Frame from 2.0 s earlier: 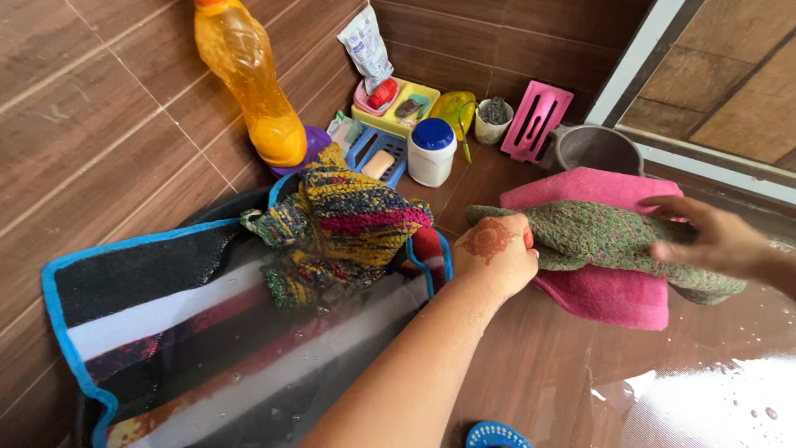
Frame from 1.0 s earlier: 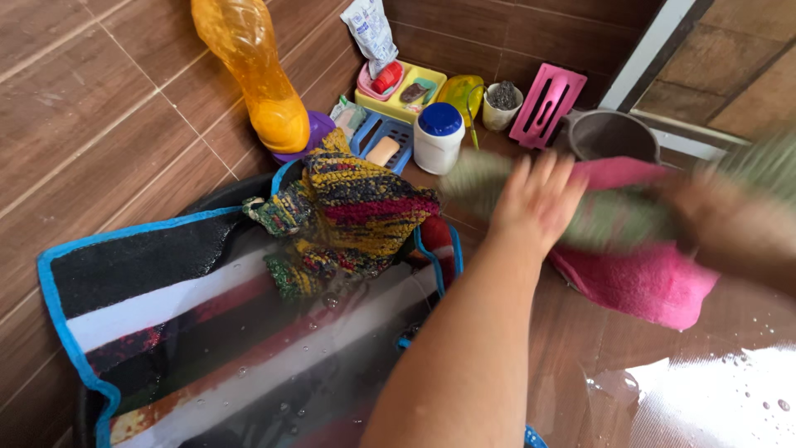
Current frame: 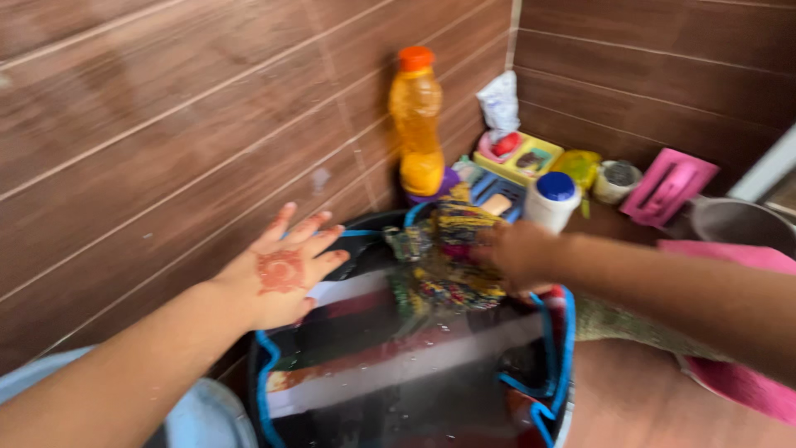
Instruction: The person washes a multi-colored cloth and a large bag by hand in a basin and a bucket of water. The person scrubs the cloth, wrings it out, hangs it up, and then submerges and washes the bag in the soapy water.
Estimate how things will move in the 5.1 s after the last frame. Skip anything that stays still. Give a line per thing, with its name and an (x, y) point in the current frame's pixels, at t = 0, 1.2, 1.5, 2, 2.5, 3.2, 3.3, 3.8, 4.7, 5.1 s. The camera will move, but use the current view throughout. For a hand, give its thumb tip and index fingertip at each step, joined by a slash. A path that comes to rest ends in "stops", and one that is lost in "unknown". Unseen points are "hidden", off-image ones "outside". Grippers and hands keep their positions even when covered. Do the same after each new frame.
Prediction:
multicolored yellow-striped knitted cloth: (450, 255) (435, 239) (357, 260) (397, 297) (381, 284) (401, 295) (400, 332) (401, 321) (401, 306) (405, 267)
left hand: (313, 305)/(344, 251) (343, 225)/(328, 210) (284, 195)/(273, 187) (322, 217)/(320, 230) (291, 196)/(295, 215) (351, 283)/(322, 246) (364, 315)/(349, 265) (374, 342)/(380, 310) (402, 377)/(318, 334) (401, 311)/(311, 288)
right hand: (510, 291)/(476, 253) (432, 181)/(427, 173) (380, 227)/(377, 219) (403, 263)/(401, 232) (412, 291)/(428, 292) (433, 263)/(422, 227) (467, 316)/(438, 298) (446, 367)/(428, 323) (374, 304)/(374, 262) (306, 177)/(343, 150)

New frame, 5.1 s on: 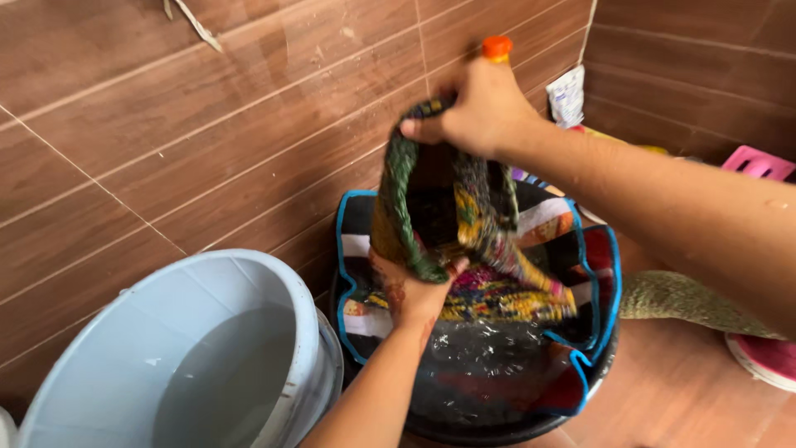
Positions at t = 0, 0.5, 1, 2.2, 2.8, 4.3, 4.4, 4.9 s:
multicolored yellow-striped knitted cloth: (460, 230) (446, 281) (449, 290) (448, 225) (440, 214) (458, 300) (455, 300) (430, 193)
left hand: (458, 260)/(384, 234) (424, 276)/(398, 245) (436, 287)/(400, 271) (356, 107)/(330, 120) (365, 120)/(332, 123) (430, 269)/(430, 257) (429, 248)/(430, 240) (340, 70)/(340, 68)
right hand: (409, 132)/(435, 116) (458, 318)/(466, 265) (456, 329)/(465, 299) (524, 143)/(485, 125) (456, 149)/(473, 150) (477, 275)/(496, 236) (490, 288)/(499, 267) (484, 74)/(508, 72)

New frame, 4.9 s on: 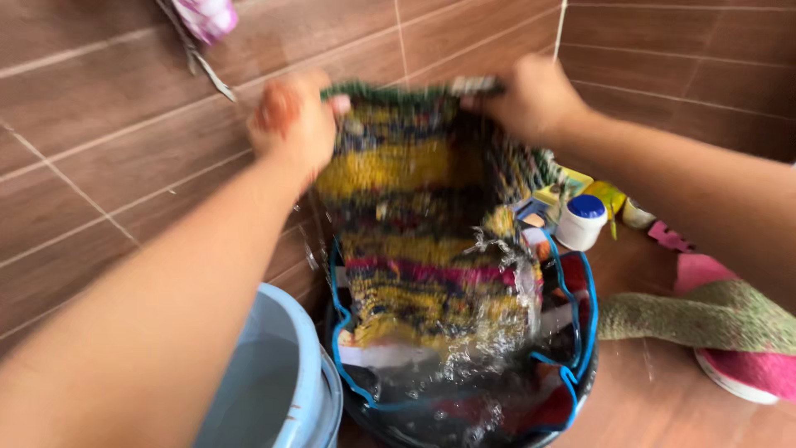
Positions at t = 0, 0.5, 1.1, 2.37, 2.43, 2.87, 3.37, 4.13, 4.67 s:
multicolored yellow-striped knitted cloth: (423, 218) (443, 245) (454, 307) (456, 312) (449, 313) (447, 228) (429, 197) (452, 315) (453, 319)
left hand: (333, 103)/(333, 101) (385, 174)/(354, 167) (446, 307)/(417, 288) (422, 328)/(415, 314) (416, 318)/(409, 315) (354, 135)/(347, 147) (314, 62)/(307, 84) (428, 341)/(435, 298) (429, 352)/(433, 302)
right hand: (470, 105)/(493, 102) (469, 188)/(488, 184) (456, 326)/(485, 280) (472, 347)/(501, 299) (482, 345)/(503, 296) (502, 168)/(500, 137) (469, 90)/(477, 82) (483, 357)/(465, 296) (482, 358)/(465, 301)

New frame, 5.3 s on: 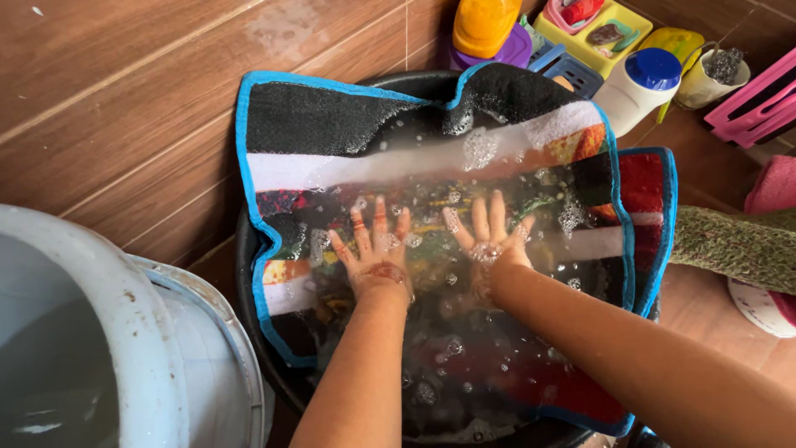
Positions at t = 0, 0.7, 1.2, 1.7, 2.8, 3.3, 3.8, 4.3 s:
multicolored yellow-striped knitted cloth: (432, 230) (424, 241) (444, 245) (402, 23) (422, 247) (433, 237) outside outside
left hand: (391, 284)/(403, 207) (383, 244)/(388, 213) (402, 201)/(394, 201) unknown
right hand: (456, 300)/(451, 209) (448, 287)/(450, 202) (463, 242)/(474, 192) outside (441, 237)/(450, 185) (492, 269)/(488, 190) outside outside

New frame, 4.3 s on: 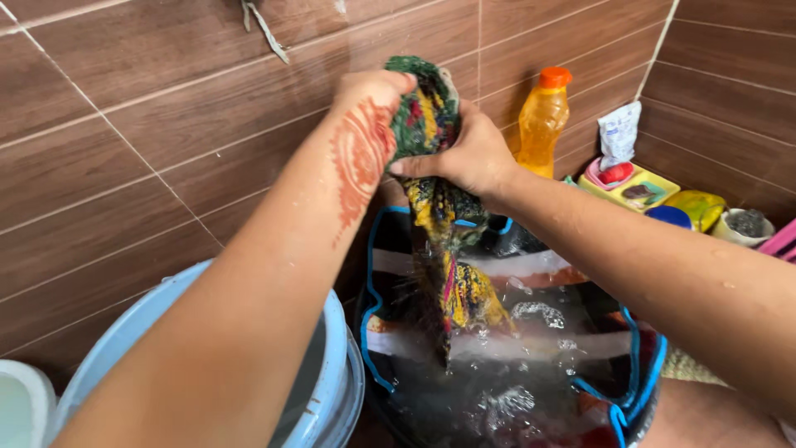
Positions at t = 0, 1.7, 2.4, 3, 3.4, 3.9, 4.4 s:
multicolored yellow-striped knitted cloth: (438, 205) (398, 151) (411, 152) (431, 143) (431, 146) (433, 148) (222, 157)
left hand: (411, 70)/(415, 84) (361, 113)/(375, 136) (376, 91)/(375, 81) (364, 85)/(378, 79) (369, 88)/(384, 86) (364, 87)/(380, 85) (88, 66)/(134, 51)
right hand: (400, 169)/(419, 123) (398, 26)/(413, 12) (477, 175)/(455, 219) (452, 169)/(424, 181) (439, 158)/(406, 175) (464, 186)/(451, 194) (314, 174)/(332, 159)

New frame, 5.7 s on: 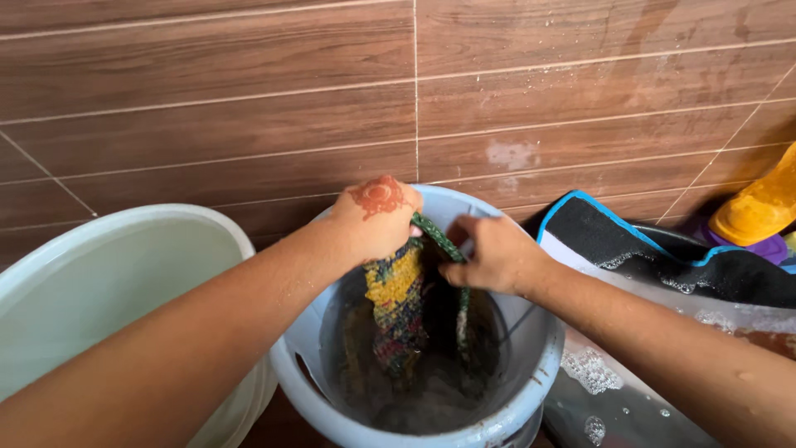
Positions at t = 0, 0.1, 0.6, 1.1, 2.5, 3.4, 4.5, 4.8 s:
multicolored yellow-striped knitted cloth: (408, 305) (405, 294) (413, 325) (425, 369) (426, 351) (413, 253) (422, 318) (401, 244)
left hand: (418, 230)/(404, 220) (408, 218)/(397, 209) (403, 331)/(421, 310) (403, 366)/(414, 357) (409, 301)/(405, 308) (415, 196)/(390, 174) (395, 305)/(397, 294) (391, 182)/(387, 185)
right hand: (450, 273)/(456, 241) (460, 291)/(459, 259) (455, 290)/(424, 295) (437, 336)/(425, 338) (447, 307)/(456, 281) (444, 177)/(430, 181) (435, 263)/(446, 264) (480, 129)/(465, 153)

